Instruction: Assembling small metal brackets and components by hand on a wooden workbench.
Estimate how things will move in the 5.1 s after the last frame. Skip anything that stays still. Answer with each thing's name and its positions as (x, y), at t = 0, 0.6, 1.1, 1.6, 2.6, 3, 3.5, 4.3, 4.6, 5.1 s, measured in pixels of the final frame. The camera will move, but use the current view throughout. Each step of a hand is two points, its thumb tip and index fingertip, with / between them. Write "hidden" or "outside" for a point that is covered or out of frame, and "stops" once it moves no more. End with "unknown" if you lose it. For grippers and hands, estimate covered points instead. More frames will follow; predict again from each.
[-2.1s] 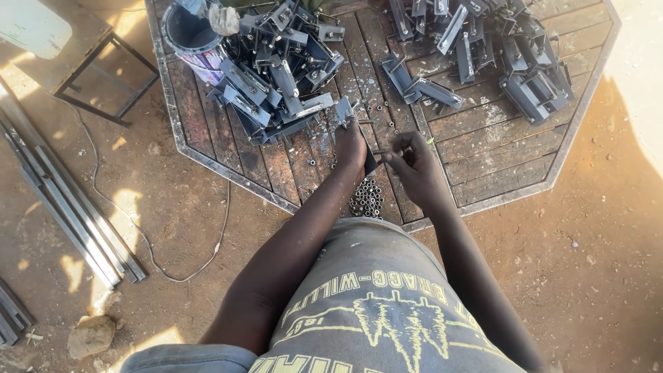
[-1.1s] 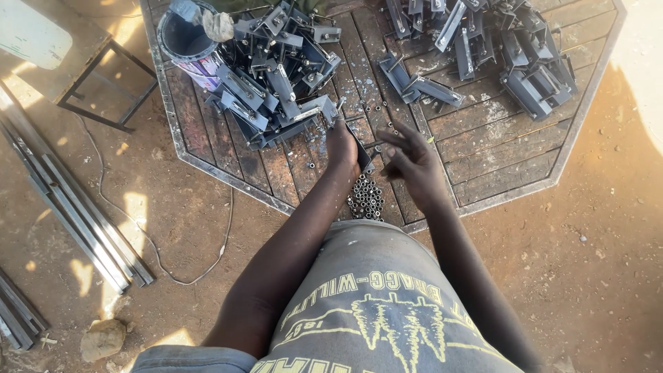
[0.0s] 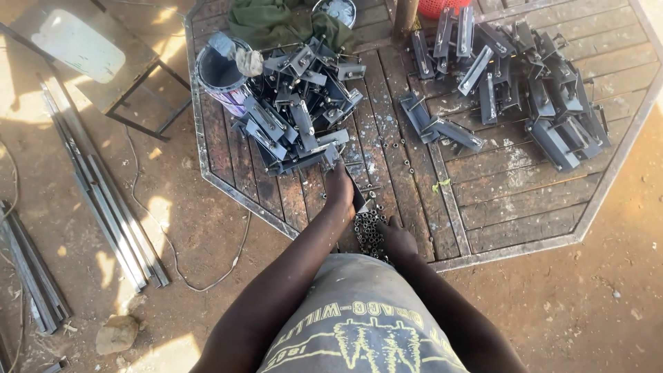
gray metal bracket with two bolts: (346, 180) (343, 181) (343, 193) (329, 224) (308, 241) (330, 231) (363, 218) (344, 148) (345, 128) (341, 141)
pile of small steel nuts: (369, 230) (372, 233) (373, 234) (368, 231) (360, 192) (366, 188) (356, 197) stops
small steel hex nut: hidden hidden hidden hidden hidden hidden (403, 193) (371, 169) (375, 146) (371, 159)
left hand: (337, 164)/(340, 172) (335, 166)/(341, 173) (336, 179)/(340, 185) (321, 208)/(329, 213) (302, 224)/(311, 229) (326, 213)/(332, 220) (360, 203)/(363, 209) (344, 129)/(352, 141) (343, 108)/(354, 119) (336, 121)/(346, 135)
right hand: (383, 245)/(379, 230) (392, 229)/(395, 223) (405, 224)/(405, 221) (384, 242)/(391, 238) (372, 193)/(377, 185) (393, 181)/(394, 175) (410, 188)/(408, 184) (370, 168)/(372, 158) (376, 148)/(378, 140) (368, 159)/(372, 148)

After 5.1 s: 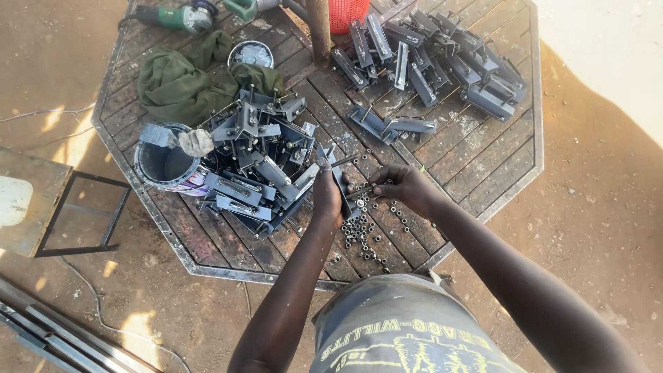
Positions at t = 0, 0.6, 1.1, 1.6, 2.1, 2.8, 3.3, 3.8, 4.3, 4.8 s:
gray metal bracket with two bolts: (338, 182) (339, 185) (341, 173) (340, 179) (346, 184) (343, 188) (347, 189) stops
small steel hex nut: (376, 189) (378, 187) (381, 172) (381, 182) (388, 187) stops
left hand: (325, 166)/(340, 175) (319, 158)/(345, 178) (322, 144)/(339, 159) (325, 158)/(337, 165) (331, 160)/(343, 170) (325, 161)/(342, 174) (332, 166)/(346, 180) (331, 162)/(353, 181) (331, 158)/(356, 180) (332, 158)/(359, 180)
right hand: (375, 190)/(372, 178) (374, 186)/(374, 186) (381, 170)/(377, 171) (385, 182)/(372, 173) (389, 188)/(383, 180) (384, 194)/(378, 178) (385, 182)/(385, 197) (382, 184)/(382, 192) (388, 178)/(384, 188) (387, 188)/(387, 195)

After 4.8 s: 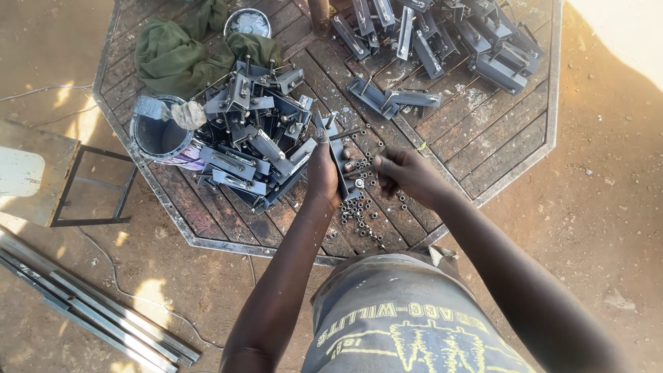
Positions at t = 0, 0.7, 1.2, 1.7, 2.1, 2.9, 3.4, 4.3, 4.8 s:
gray metal bracket with two bolts: (336, 160) (339, 158) (342, 161) (350, 154) (351, 153) (356, 151) (355, 146) (345, 135) (332, 139)
small steel hex nut: (375, 165) (378, 167) (380, 174) (386, 172) (387, 171) (390, 172) (390, 169) (377, 155) (367, 155)
small steel hex nut: hidden hidden hidden (383, 132) (383, 131) (388, 131) (382, 125) (366, 116) (359, 139)
left hand: (317, 129)/(344, 152) (319, 128)/(346, 154) (330, 129)/(352, 153) (341, 129)/(356, 149) (345, 128)/(360, 146) (346, 123)/(362, 142) (345, 121)/(358, 135) (337, 118)/(352, 123) (319, 120)/(334, 129)
right hand: (373, 161)/(374, 168) (382, 155)/(377, 171) (395, 141)/(388, 143) (387, 131)/(388, 127) (383, 132)/(384, 125) (390, 116)/(385, 125) (385, 116)/(379, 123) (368, 106)/(369, 118) (365, 156)/(358, 150)

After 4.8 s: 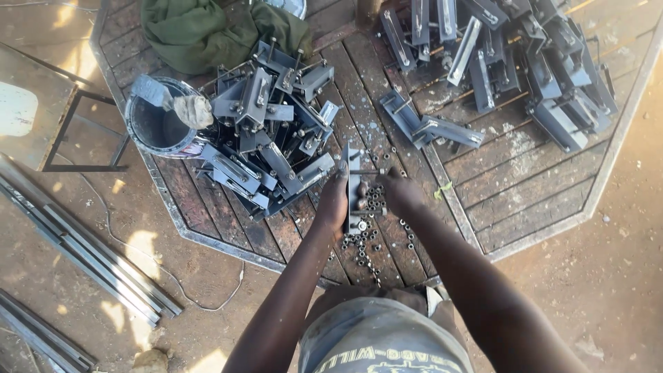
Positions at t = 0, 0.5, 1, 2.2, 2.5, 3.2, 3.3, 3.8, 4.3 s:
gray metal bracket with two bolts: (352, 191) (347, 192) (364, 202) (371, 215) (377, 221) (375, 220) (374, 219) (368, 223) (222, 136)
small steel hex nut: (388, 220) (379, 212) (395, 233) (394, 261) (399, 272) (399, 270) (399, 269) hidden hidden
small steel hex nut: (381, 173) (375, 174) (398, 186) (400, 224) (408, 233) (410, 230) (408, 229) hidden hidden
left hand: (343, 167)/(357, 178) (338, 169)/(350, 181) (362, 184)/(375, 192) (372, 210)/(380, 215) (378, 217)/(386, 225) (382, 217)/(389, 222) (380, 216)/(387, 221) (364, 225)/(371, 217) (239, 155)/(235, 157)
right hand: (384, 194)/(377, 184) (379, 196)/(383, 185) (409, 181)/(404, 170) (398, 224)/(402, 214) (409, 208)/(415, 217) (409, 230)/(421, 228) (402, 235)/(412, 221) (394, 214)/(401, 216) (394, 203)/(398, 205)

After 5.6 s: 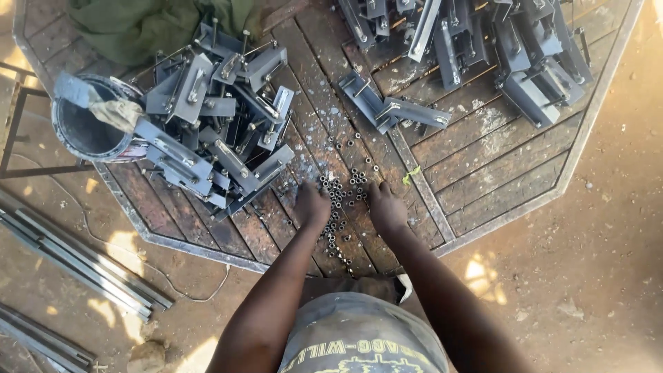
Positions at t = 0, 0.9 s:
gray metal bracket with two bolts: (417, 114) (438, 109)
left hand: (323, 189)/(316, 187) (436, 123)/(430, 97)
right hand: (368, 200)/(372, 194) (415, 194)/(407, 195)

